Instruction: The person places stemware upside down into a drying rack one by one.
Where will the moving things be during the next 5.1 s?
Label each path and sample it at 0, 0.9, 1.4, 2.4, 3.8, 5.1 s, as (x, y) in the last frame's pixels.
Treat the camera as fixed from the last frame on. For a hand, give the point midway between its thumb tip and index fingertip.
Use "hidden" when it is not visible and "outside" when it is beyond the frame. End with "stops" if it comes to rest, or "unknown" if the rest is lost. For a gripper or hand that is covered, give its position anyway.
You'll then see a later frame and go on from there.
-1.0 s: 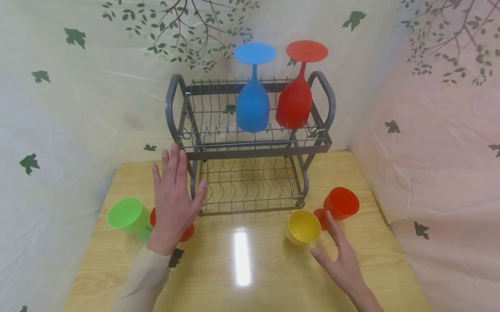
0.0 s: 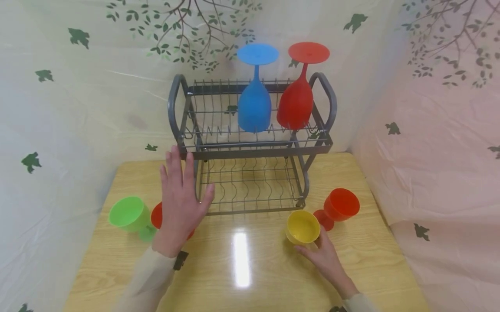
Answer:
yellow plastic wine glass: (302, 229) (273, 223) (264, 221) (259, 219) (249, 208) (252, 206)
left hand: (202, 169) (219, 207) (233, 216) (244, 222) (225, 215) (227, 213)
right hand: (302, 233) (276, 225) (270, 226) (257, 221) (283, 205) (271, 206)

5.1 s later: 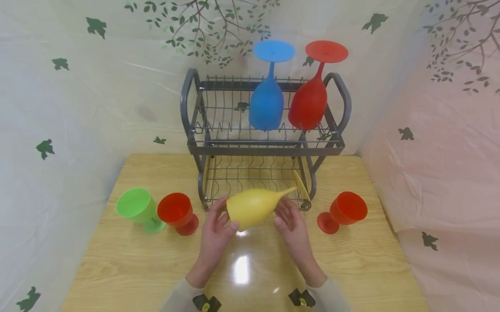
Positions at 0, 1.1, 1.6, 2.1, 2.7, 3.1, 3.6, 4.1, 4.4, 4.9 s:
yellow plastic wine glass: (260, 205) (261, 204) (265, 204) (274, 199) (280, 191) (281, 184) (276, 173) (270, 155) (268, 142) (259, 120)
left hand: (234, 210) (236, 210) (228, 204) (212, 193) (200, 171) (201, 165) stops
right hand: (278, 206) (268, 206) (273, 204) (282, 200) (287, 194) (288, 185) (285, 173) (280, 156) (279, 143) (270, 121)

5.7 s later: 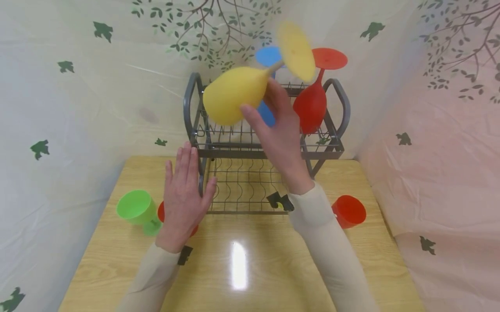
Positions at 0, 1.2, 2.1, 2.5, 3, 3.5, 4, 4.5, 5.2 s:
yellow plastic wine glass: (245, 89) (224, 91) (220, 97) (220, 99) stops
right hand: (252, 91) (230, 89) (225, 93) (224, 95) (225, 97) (234, 97) (262, 117) (283, 140) (281, 183)

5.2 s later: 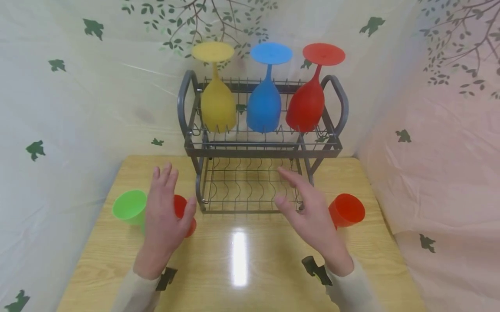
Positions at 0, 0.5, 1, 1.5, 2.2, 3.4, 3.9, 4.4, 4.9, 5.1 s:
red plastic wine glass: (180, 211) (180, 211) (180, 211) (180, 211) (181, 216) (191, 226) (197, 226) (203, 222) (212, 217) (213, 214)
left hand: (185, 183) (186, 193) (184, 201) (191, 210) (191, 212) (191, 217) (191, 215) (189, 212) (193, 208) (193, 206)
right hand: (277, 183) (269, 200) (264, 211) (259, 219) (255, 223) (258, 220) (261, 217) (263, 215) (263, 212) (266, 210)

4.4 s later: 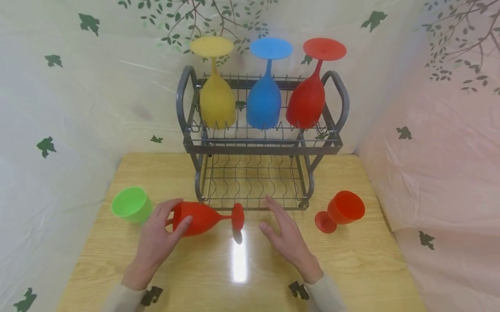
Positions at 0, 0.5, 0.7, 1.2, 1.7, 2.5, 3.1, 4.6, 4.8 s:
red plastic wine glass: (202, 218) (211, 213) (212, 211) (217, 206) (226, 205) (238, 208) (241, 209) (272, 198) (277, 195)
left hand: (188, 209) (192, 205) (192, 202) (196, 198) (204, 198) (216, 200) (220, 201) (220, 211) (222, 212)
right hand: (263, 212) (263, 210) (265, 207) (266, 206) (259, 209) (254, 209) (253, 208) (280, 199) (284, 197)

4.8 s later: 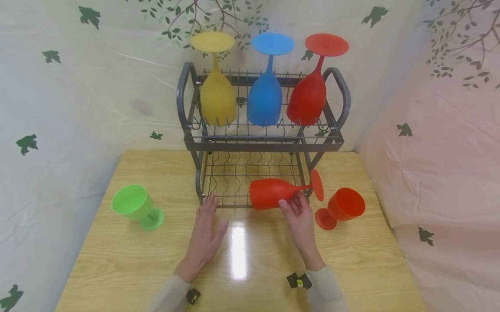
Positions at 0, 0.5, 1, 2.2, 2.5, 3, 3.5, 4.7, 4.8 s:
red plastic wine glass: (278, 192) (288, 186) (293, 182) (296, 177) (294, 177) stops
right hand: (285, 194) (295, 188) (299, 183) (299, 175) (296, 177) stops

